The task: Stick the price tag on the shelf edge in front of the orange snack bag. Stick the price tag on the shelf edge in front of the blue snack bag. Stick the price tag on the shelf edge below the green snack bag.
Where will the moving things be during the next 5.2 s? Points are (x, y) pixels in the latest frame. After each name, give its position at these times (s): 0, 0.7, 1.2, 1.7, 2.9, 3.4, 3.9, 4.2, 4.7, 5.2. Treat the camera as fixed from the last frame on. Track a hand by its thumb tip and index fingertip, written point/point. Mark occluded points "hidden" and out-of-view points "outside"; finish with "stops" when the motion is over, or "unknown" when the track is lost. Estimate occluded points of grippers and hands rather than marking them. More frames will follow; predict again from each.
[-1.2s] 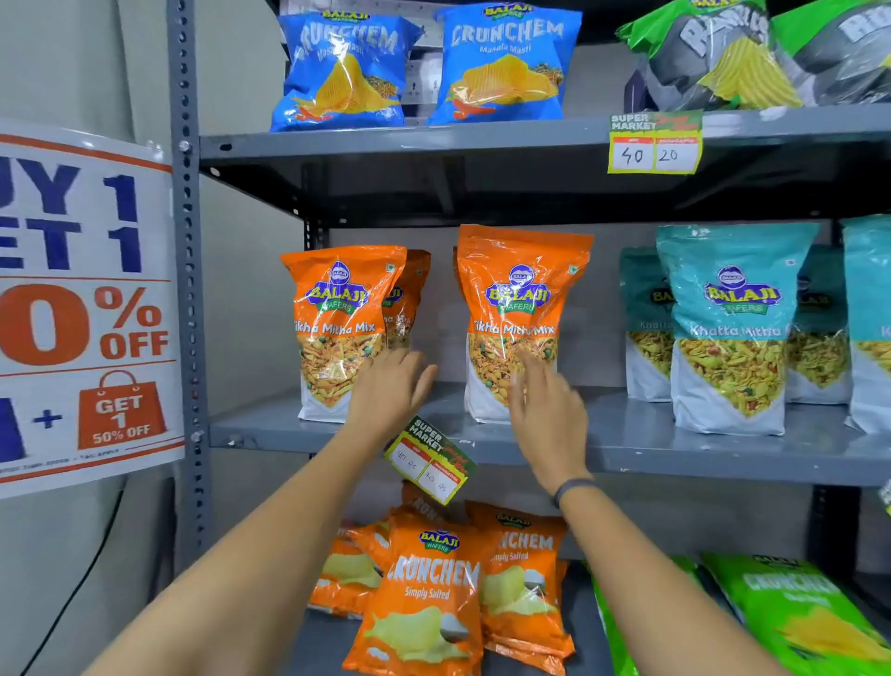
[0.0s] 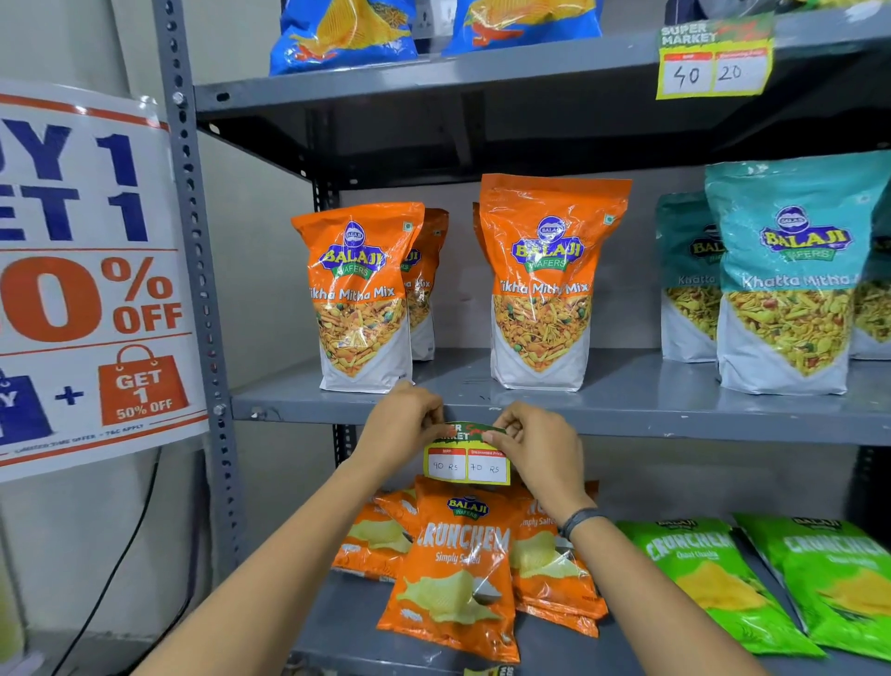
yellow-bordered supermarket price tag: (466, 456) (469, 437) (456, 442) stops
left hand: (453, 428)/(432, 429) (474, 406)/(436, 411) (611, 409)/(601, 413) outside outside outside outside outside/(888, 656) outside outside
right hand: (481, 428)/(497, 430) (488, 406)/(505, 413) (708, 408)/(707, 412) outside outside outside outside outside outside outside

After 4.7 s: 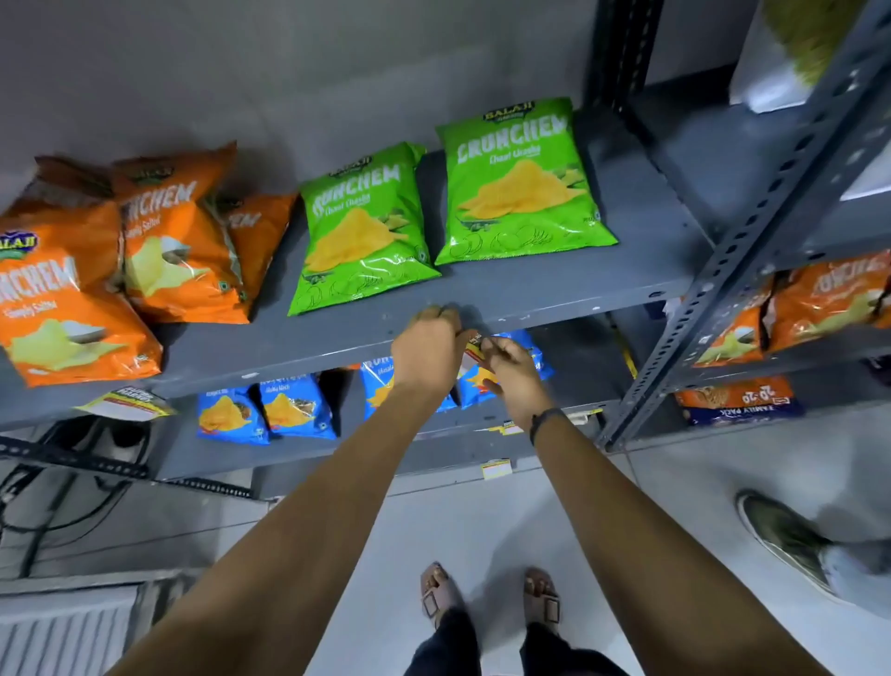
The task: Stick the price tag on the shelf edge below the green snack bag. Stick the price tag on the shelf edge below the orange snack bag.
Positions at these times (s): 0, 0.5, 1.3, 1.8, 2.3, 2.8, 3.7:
left hand: (469, 329)/(452, 330) (453, 331)/(446, 333) (446, 332)/(434, 343) (472, 329)/(433, 331) (210, 365)/(195, 389) (125, 391)/(116, 388) (129, 405)/(131, 401)
right hand: (484, 344)/(477, 343) (491, 339)/(498, 349) (491, 330)/(513, 330) (490, 325)/(512, 326) (312, 363)/(319, 369) (161, 405)/(158, 419) (172, 432)/(169, 427)

